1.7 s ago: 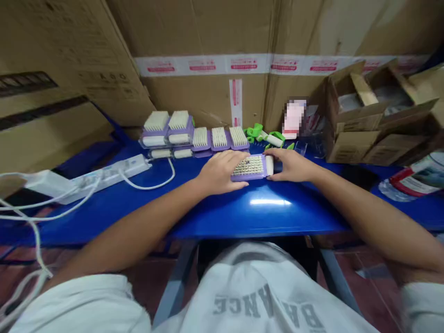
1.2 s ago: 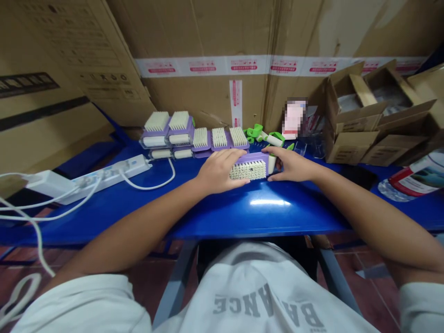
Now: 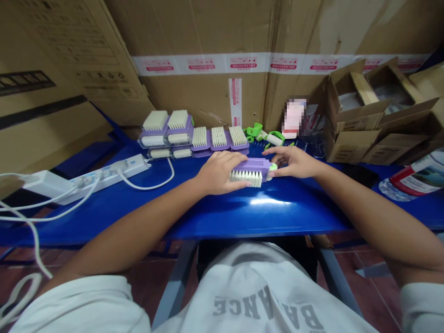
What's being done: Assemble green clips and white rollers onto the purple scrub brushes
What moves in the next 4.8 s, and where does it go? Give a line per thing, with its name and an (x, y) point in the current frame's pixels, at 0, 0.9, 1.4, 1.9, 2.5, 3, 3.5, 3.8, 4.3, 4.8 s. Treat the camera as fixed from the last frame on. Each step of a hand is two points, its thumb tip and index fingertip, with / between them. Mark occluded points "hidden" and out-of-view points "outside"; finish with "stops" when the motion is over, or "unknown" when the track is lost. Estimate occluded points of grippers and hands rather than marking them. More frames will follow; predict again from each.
right hand: (269, 179)/(261, 161) (268, 180)/(258, 168) (267, 178)/(260, 170) (260, 175)/(269, 174) stops

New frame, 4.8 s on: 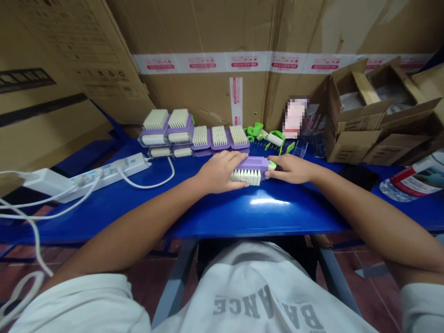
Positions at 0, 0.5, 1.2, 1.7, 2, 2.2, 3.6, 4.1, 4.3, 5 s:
right hand: (263, 176)/(271, 172) (263, 175)/(271, 173) (263, 175)/(270, 173) (263, 174)/(267, 170) (263, 174)/(270, 171) (263, 174)/(271, 171) (266, 176)/(259, 168) (268, 173)/(260, 163) (268, 175)/(258, 162) (272, 178)/(257, 159)

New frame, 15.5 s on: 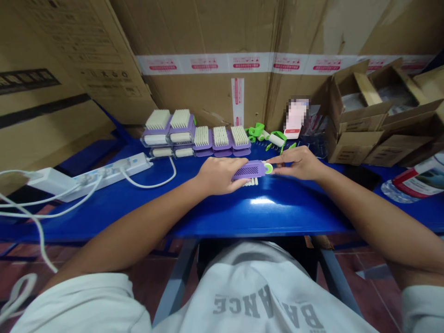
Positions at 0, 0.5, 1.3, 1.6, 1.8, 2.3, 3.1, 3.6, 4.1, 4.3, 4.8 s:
purple scrub brush with white roller and green clip: (245, 171) (245, 171) (244, 172) (245, 172) (245, 172) (244, 172) (243, 170) (239, 167) (238, 187) stops
right hand: (271, 174)/(264, 164) (271, 174)/(264, 164) (271, 175)/(263, 165) (271, 174)/(264, 165) (270, 175)/(263, 165) (270, 175)/(263, 167) (273, 171)/(285, 174) (271, 174)/(276, 177) (273, 170)/(278, 173) (276, 169)/(280, 171) (278, 171)/(282, 171)

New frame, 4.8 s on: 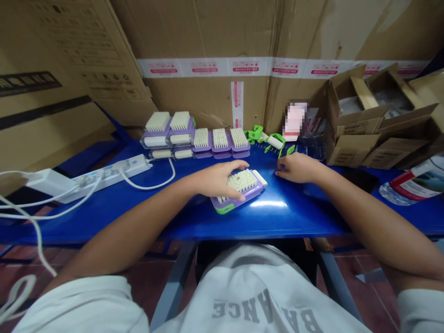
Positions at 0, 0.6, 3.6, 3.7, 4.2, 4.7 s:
purple scrub brush with white roller and green clip: (237, 191) (239, 173) (244, 169) (242, 168) (240, 168) (239, 168)
left hand: (241, 196)/(248, 166) (236, 175)/(244, 160) (248, 179)/(246, 156) (247, 179)/(245, 156) (245, 178)/(238, 150) (212, 162)/(207, 167)

